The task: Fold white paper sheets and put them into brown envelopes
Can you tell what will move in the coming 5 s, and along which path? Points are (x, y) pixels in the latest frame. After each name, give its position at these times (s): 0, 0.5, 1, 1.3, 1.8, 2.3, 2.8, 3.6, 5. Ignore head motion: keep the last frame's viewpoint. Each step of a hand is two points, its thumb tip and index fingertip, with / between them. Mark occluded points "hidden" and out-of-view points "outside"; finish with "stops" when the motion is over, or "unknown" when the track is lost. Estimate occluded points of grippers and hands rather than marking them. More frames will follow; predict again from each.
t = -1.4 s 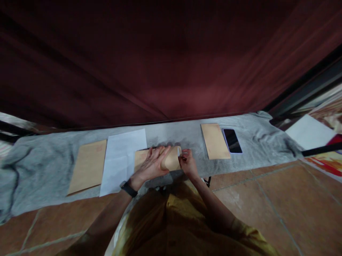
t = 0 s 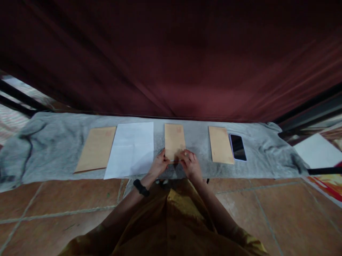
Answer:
left hand: (171, 162)/(171, 152) (168, 162)/(168, 153) (164, 164)/(171, 158) (165, 164)/(171, 159) (167, 163)/(170, 160) (172, 169)/(177, 162) (170, 170)/(173, 161) (170, 156)/(165, 148) (176, 159)/(171, 155)
right hand: (183, 161)/(180, 154) (180, 162)/(176, 159) (181, 162)/(177, 159) (181, 162)/(177, 159) (181, 161)/(178, 160) (181, 160)/(178, 159) (175, 170)/(175, 159) (180, 167)/(180, 157) (182, 166)/(180, 159)

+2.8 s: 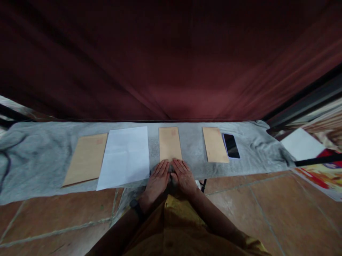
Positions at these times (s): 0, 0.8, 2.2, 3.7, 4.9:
brown envelope: (170, 145) (171, 145) (173, 144) (183, 138) (174, 146)
left hand: (167, 174)/(170, 164) (166, 160)/(160, 152) (172, 162)/(167, 158) (175, 156)/(178, 161) (171, 175)/(175, 166)
right hand: (172, 174)/(171, 162) (177, 170)/(176, 160) (179, 169)/(176, 162) (186, 153)/(181, 152) (173, 178)/(172, 165)

